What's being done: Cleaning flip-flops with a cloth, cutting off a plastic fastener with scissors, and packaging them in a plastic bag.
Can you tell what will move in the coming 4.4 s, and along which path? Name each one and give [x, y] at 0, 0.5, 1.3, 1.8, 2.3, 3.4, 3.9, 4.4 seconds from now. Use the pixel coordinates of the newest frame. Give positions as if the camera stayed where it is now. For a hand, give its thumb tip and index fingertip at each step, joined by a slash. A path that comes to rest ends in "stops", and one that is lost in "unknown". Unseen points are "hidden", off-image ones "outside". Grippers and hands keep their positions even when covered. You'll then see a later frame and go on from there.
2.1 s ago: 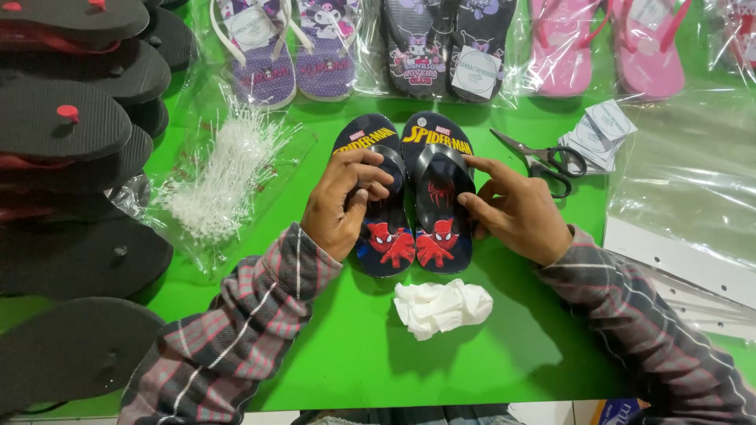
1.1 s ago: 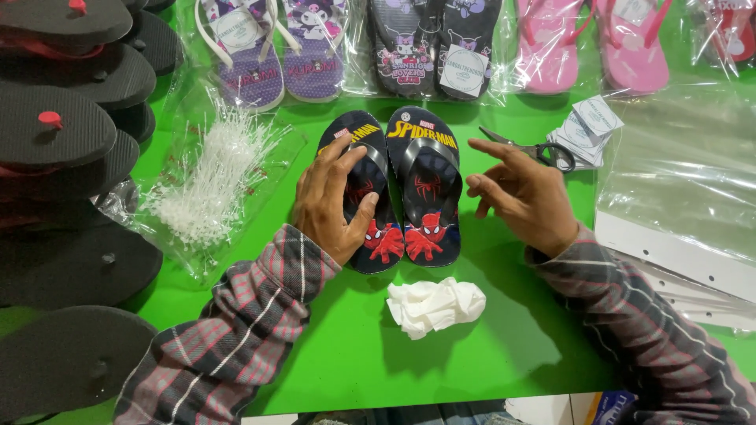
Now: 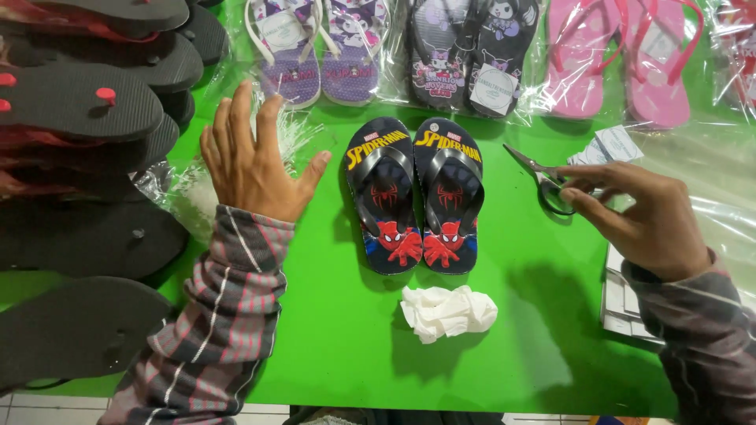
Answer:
thin white plastic tag fastener: hidden hidden hidden hidden hidden [523, 238] [457, 245] [466, 243]
left hand: [329, 151]/[276, 101] [326, 152]/[257, 97] [302, 144]/[255, 99] [311, 149]/[259, 95] [305, 141]/[253, 96] [421, 211]/[413, 193] [428, 220]/[440, 216] [445, 220]/[449, 218]
right hand: [571, 204]/[565, 177] [350, 118]/[339, 87] [329, 66]/[339, 79] [339, 60]/[352, 75] [443, 62]/[443, 72] [531, 259]/[544, 274] [483, 276]/[501, 282] [495, 264]/[506, 280]

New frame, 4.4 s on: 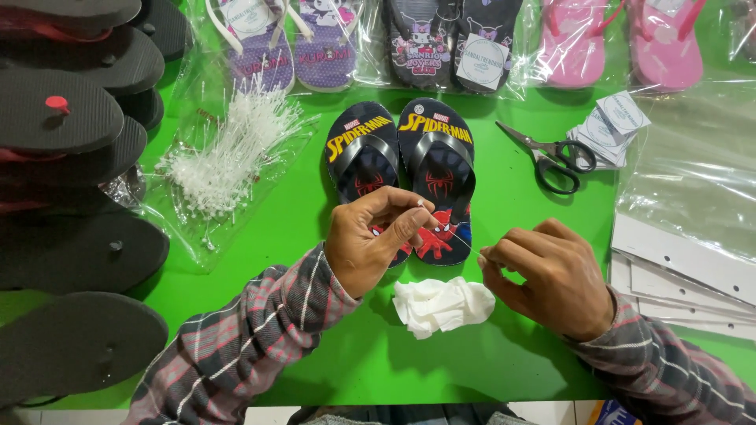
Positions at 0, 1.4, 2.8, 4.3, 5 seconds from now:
black-handled scissors: [546, 155] [469, 248] [469, 252] [472, 245] [466, 248]
thin white plastic tag fastener: [452, 234] [421, 287] [374, 285] [359, 241] [357, 227]
left hand: [426, 212]/[432, 209] [421, 231]/[434, 251] [415, 226]/[408, 253] [418, 218]/[416, 211] [423, 223]/[424, 223]
right hand: [486, 253]/[498, 269] [479, 265]/[478, 227] [483, 266]/[475, 246] [482, 257]/[474, 232] [478, 261]/[468, 235]

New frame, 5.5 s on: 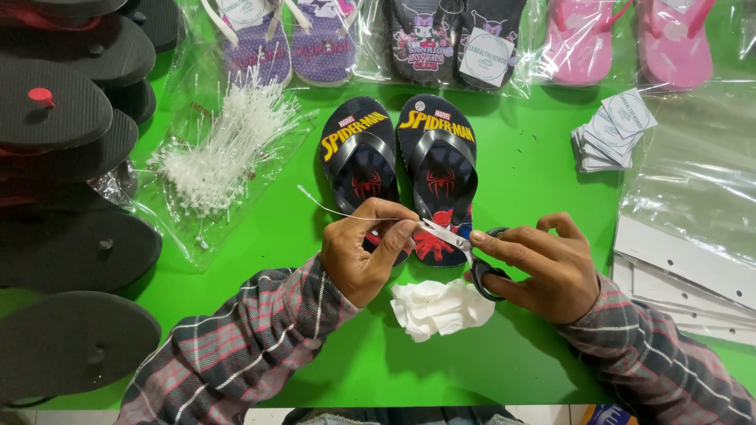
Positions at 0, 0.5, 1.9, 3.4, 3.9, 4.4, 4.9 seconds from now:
thin white plastic tag fastener: [356, 217] [357, 242] [356, 246] [360, 230] [365, 230] [369, 213] [372, 210]
left hand: [409, 218]/[416, 220] [418, 233]/[421, 233] [421, 235]/[423, 236] [426, 235]/[432, 243] [423, 233]/[427, 238] [423, 237]/[427, 234] [421, 231]/[424, 232]
right hand: [479, 262]/[473, 235] [476, 281]/[469, 247] [478, 286]/[473, 255] [471, 283]/[467, 244] [472, 279]/[483, 233] [469, 280]/[477, 238] [470, 277]/[470, 243]

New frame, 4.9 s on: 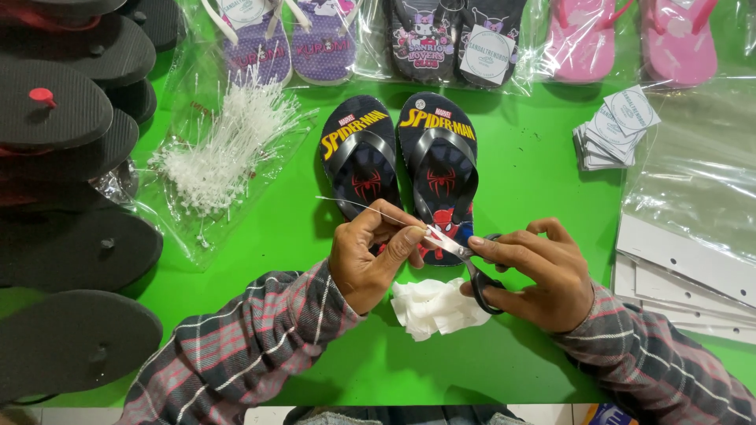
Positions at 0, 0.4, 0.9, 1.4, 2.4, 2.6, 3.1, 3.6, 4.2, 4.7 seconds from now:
thin white plastic tag fastener: [371, 209] [360, 201] [353, 205] [357, 250] [350, 216] [351, 221] [358, 207] [356, 222] [363, 225] [364, 226]
left hand: [420, 229]/[424, 230] [417, 223]/[419, 229] [409, 219]/[415, 221] [418, 230]/[418, 226] [410, 223]/[412, 225] [412, 226]/[411, 228] [417, 230]/[418, 222] [422, 230]/[423, 228] [431, 238]/[429, 237] [431, 240]/[430, 238]
right hand: [470, 276]/[470, 241] [482, 263]/[472, 239] [479, 271]/[471, 242] [480, 272]/[470, 247] [478, 270]/[470, 242] [475, 270]/[468, 243] [478, 267]/[471, 243] [476, 274]/[471, 242] stops

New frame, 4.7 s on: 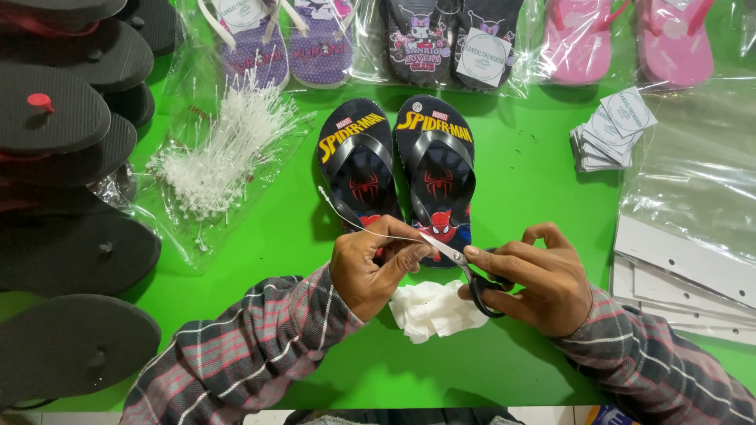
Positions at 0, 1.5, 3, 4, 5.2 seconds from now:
black-handled scissors: [465, 266] [459, 279] [476, 260] [497, 253] [465, 271]
thin white plastic tag fastener: [361, 229] hidden [431, 303] [451, 260] [452, 230]
left hand: [428, 243]/[427, 241] [448, 274]/[427, 273] [437, 246]/[439, 250] [427, 243]/[427, 239] [428, 251]/[425, 250]
right hand: [476, 276]/[466, 251] [466, 274]/[456, 260] [483, 267]/[478, 244] [479, 278]/[496, 237] [456, 284]/[463, 251]

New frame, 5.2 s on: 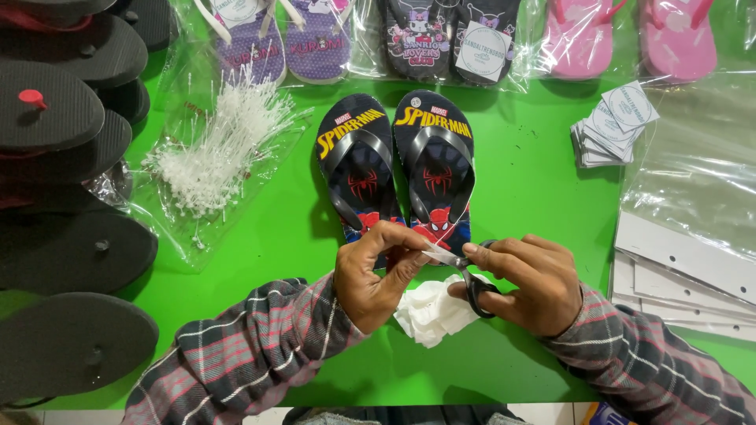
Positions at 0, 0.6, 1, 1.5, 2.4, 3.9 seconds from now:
black-handled scissors: [464, 268] [464, 271] [463, 270] [464, 270] [463, 269] [522, 181]
thin white plastic tag fastener: [451, 227] [454, 206] [454, 208] [456, 223] [461, 191] [453, 197]
left hand: [426, 248]/[423, 247] [426, 252]/[421, 251] [425, 251]/[421, 248] [424, 250]/[420, 246] [424, 243]/[422, 239] [439, 253]/[438, 261]
right hand: [455, 280]/[462, 248] [456, 287]/[461, 253] [451, 292]/[459, 253] [453, 288]/[462, 255] [449, 295]/[461, 258] [505, 239]/[518, 213]

